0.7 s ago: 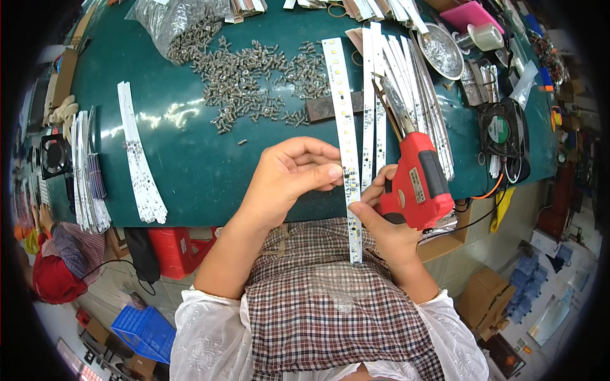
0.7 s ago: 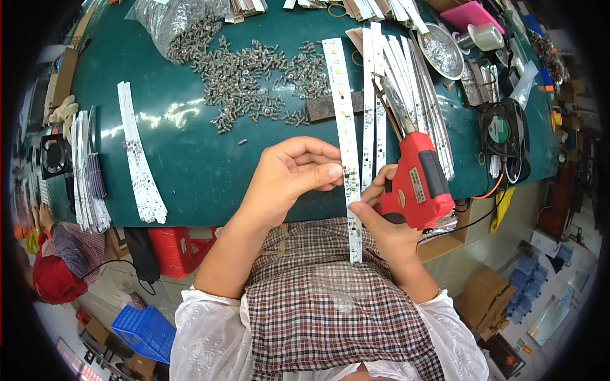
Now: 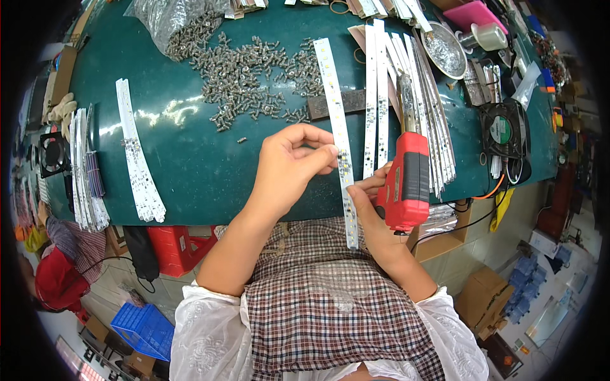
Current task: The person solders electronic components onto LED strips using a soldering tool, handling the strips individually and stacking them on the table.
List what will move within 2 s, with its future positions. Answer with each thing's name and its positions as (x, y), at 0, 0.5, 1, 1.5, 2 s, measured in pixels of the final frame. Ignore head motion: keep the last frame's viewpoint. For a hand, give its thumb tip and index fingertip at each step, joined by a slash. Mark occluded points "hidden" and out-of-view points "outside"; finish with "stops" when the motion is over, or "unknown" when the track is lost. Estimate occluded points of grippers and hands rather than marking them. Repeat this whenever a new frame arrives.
red soldering gun: (409, 171) (407, 217) (395, 216) (394, 217) (445, 174)
left hand: (334, 148)/(333, 139) (319, 144)/(314, 128) (323, 143)/(329, 131) stops
right hand: (350, 192)/(377, 172) (378, 237)/(387, 224) (372, 239)/(376, 227) (372, 236)/(378, 225) (404, 187)/(416, 175)

